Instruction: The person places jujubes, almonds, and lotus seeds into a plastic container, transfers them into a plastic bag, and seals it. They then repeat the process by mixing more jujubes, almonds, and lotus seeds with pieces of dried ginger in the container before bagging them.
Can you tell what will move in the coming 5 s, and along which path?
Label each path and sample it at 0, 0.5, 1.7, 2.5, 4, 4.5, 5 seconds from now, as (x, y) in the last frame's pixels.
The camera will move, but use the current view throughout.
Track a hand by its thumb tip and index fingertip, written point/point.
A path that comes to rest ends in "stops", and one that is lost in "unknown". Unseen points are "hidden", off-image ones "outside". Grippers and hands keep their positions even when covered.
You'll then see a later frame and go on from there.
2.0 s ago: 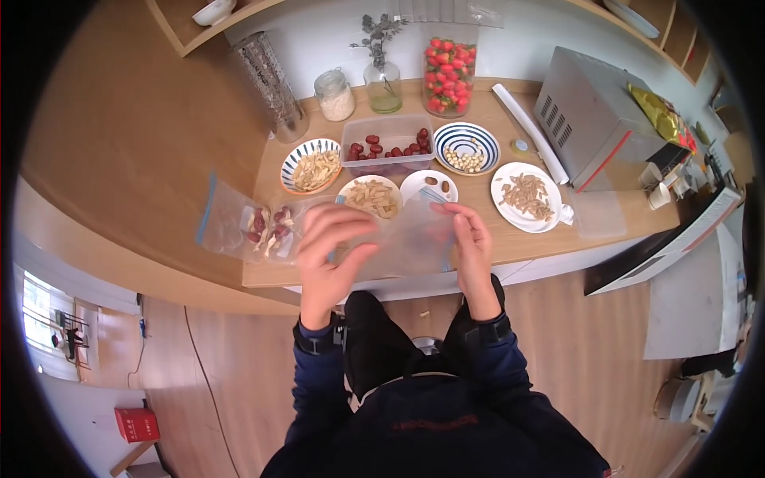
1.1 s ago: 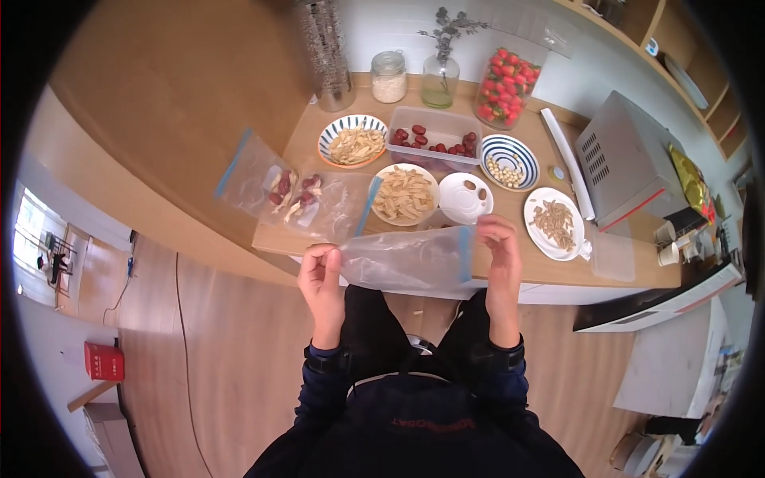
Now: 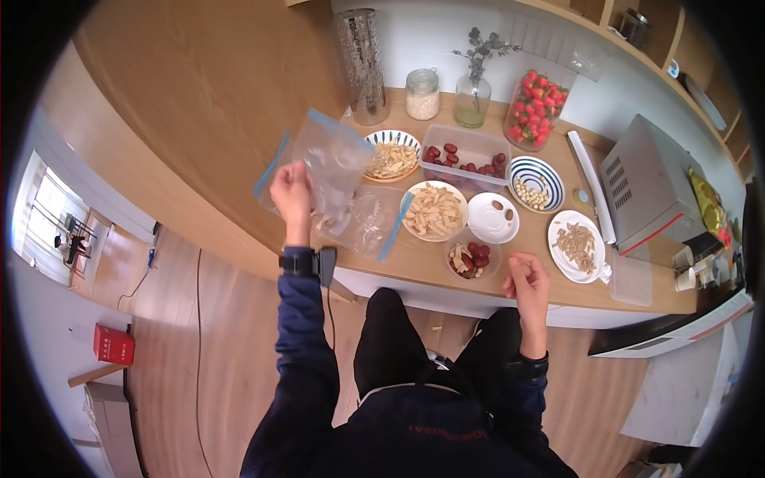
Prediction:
empty clear zip bag with blue seal: (331, 161) (338, 131) stops
clear zip bag with blue seal: (365, 222) (371, 217) (460, 325) (464, 342) hidden (461, 292) (455, 341)
left hand: (300, 162)/(302, 168) (362, 214)/(349, 185) (450, 351)/(455, 338) (474, 343)/(462, 339) unknown
right hand: (511, 261)/(509, 256) (522, 256)/(518, 257) (463, 328)/(458, 329) (477, 322)/(475, 334) unknown

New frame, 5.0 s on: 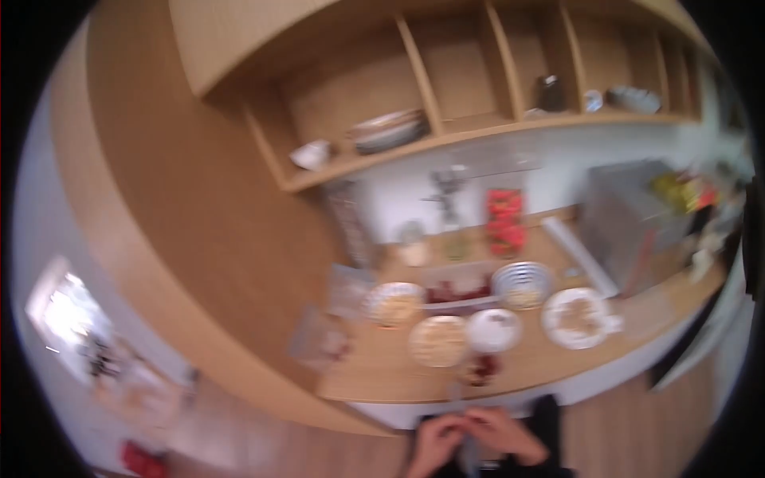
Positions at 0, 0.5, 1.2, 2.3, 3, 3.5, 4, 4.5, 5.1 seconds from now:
clear zip bag with blue seal: (464, 430) (458, 434) (455, 429) (465, 418) (451, 413) (475, 399) (458, 378) (443, 404) (440, 386)
left hand: (466, 428)/(476, 423) (447, 426)/(460, 424) (444, 422)/(455, 416) (441, 415)/(441, 423) (427, 409)/(426, 416) (453, 423)/(443, 401) (444, 403)/(429, 393) (442, 415)/(434, 408) (405, 402)/(403, 402)
right hand: (462, 426)/(462, 425) (454, 421)/(459, 425) (450, 414)/(452, 416) (484, 409)/(489, 409) (456, 433)/(454, 391) (450, 399)/(448, 391) (422, 400)/(417, 394) (411, 428)/(414, 421) (438, 377)/(436, 371)

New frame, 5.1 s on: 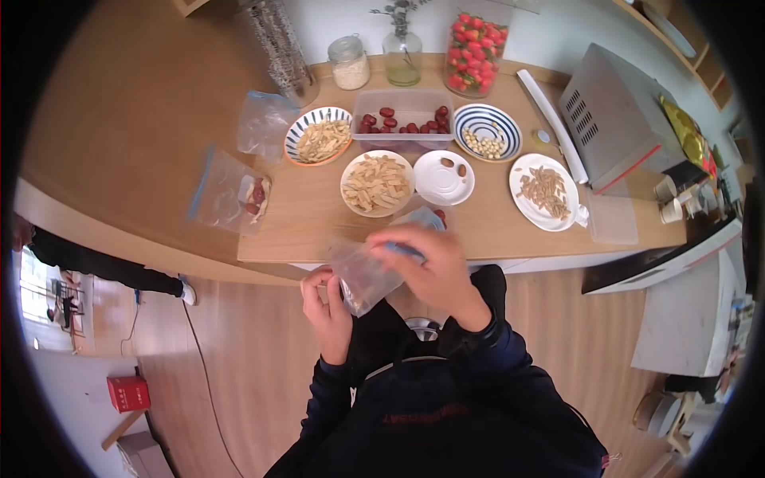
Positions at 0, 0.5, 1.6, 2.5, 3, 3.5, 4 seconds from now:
clear zip bag with blue seal: (380, 261) (392, 222) (442, 207) (409, 249) (406, 242) (414, 251) (402, 240)
left hand: (333, 277)/(331, 276) (334, 206)/(331, 204) (463, 163)/(452, 155) (351, 251)/(351, 248) (339, 254)/(338, 250) (380, 220)/(383, 218) (362, 218)/(368, 216)
right hand: (377, 253)/(375, 244) (444, 187)/(436, 181) (487, 183)/(464, 183) (443, 216)/(447, 193) (448, 210)/(462, 214) (439, 233)/(456, 209) (442, 217)/(451, 195)

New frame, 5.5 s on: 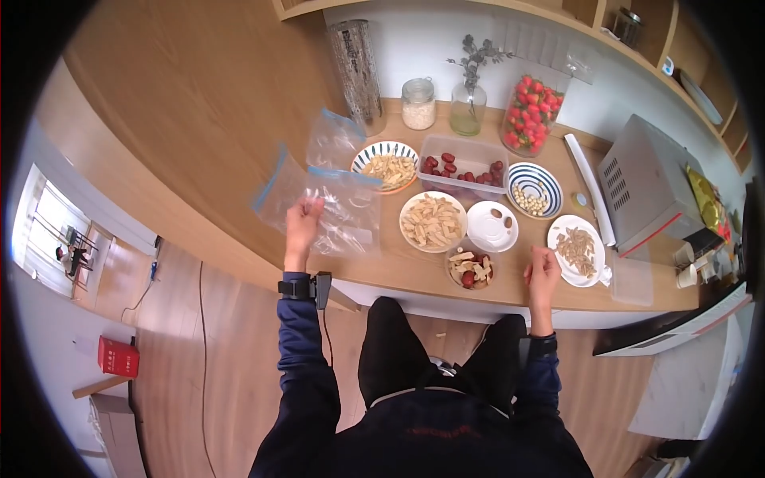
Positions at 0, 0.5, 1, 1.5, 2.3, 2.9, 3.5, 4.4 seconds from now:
clear zip bag with blue seal: (342, 212) (330, 140) (341, 147) stops
pair of red jujubes: hidden hidden hidden hidden (467, 255) (478, 253) (483, 247) (490, 238)
red jujube: hidden hidden hidden hidden hidden hidden (464, 263) (457, 244)
left hand: (320, 200)/(319, 209) (318, 124)/(310, 123) (334, 125)/(325, 117) (399, 226)/(403, 227) (395, 209)/(395, 213) (468, 264)/(464, 254) (465, 269)/(464, 261) (460, 252)/(459, 240)
right hand: (535, 248)/(531, 252) (524, 257)/(518, 265) (522, 256)/(518, 267) (519, 256)/(519, 257) (477, 259)/(469, 250) (476, 263)/(475, 245) (489, 263)/(484, 253) (484, 246)/(483, 234)

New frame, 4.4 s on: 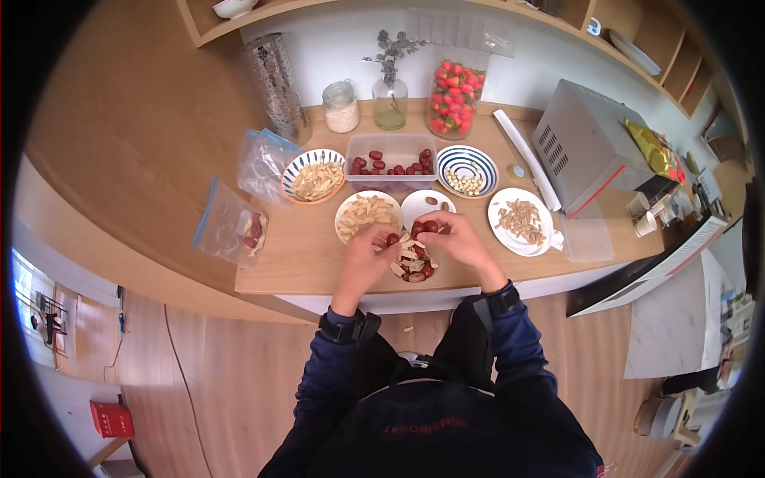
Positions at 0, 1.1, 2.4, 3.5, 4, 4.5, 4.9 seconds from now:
red jujube: hidden hidden hidden hidden (422, 246) (424, 203) hidden
pair of red jujubes: hidden hidden hidden (407, 256) (407, 255) (405, 248) (384, 178)
left hand: (397, 247)/(394, 234) (400, 174)/(392, 162) (411, 268)/(409, 254) (407, 267)/(406, 249) (410, 267)/(410, 247) (408, 259)/(403, 239) (395, 188)/(382, 172)
right hand: (419, 236)/(417, 224) (438, 237)/(437, 230) (425, 248)/(423, 247) (426, 250)/(421, 248) (431, 253)/(423, 239) (422, 211)/(426, 197) (431, 189)/(434, 173)

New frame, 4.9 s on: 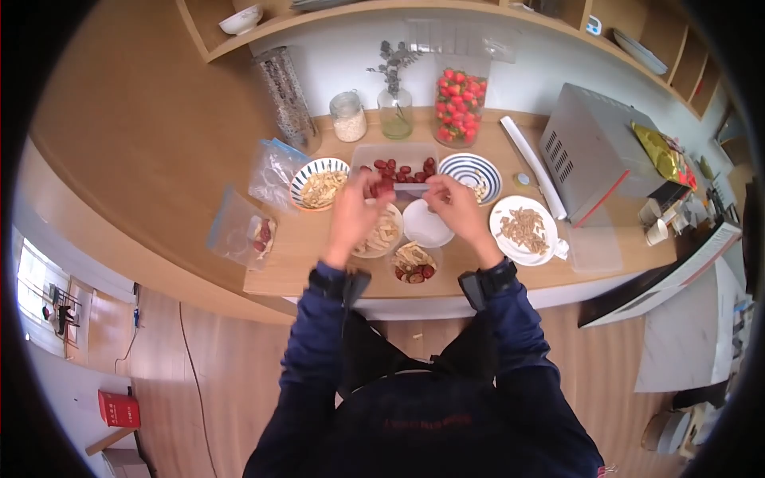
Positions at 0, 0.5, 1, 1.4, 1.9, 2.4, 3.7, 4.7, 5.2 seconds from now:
red jujube: hidden hidden hidden (432, 236) (424, 164) hidden hidden hidden hidden
red jujube: hidden hidden hidden hidden hidden hidden (399, 270) (420, 165) hidden
left hand: (390, 197)/(377, 181) (407, 276)/(405, 269) (401, 271)/(402, 268) (409, 270)/(411, 266) (409, 274)/(412, 270) (397, 263)/(399, 252) (389, 252)/(383, 241) (381, 257)/(378, 249) (387, 258)/(384, 248)
right hand: (426, 197)/(430, 182) (423, 271)/(422, 267) (419, 271)/(422, 268) (420, 239)/(419, 235) (410, 158)/(422, 152) (428, 267)/(427, 266) (417, 175)/(423, 165) (408, 168)/(416, 158) (411, 265)/(407, 254)

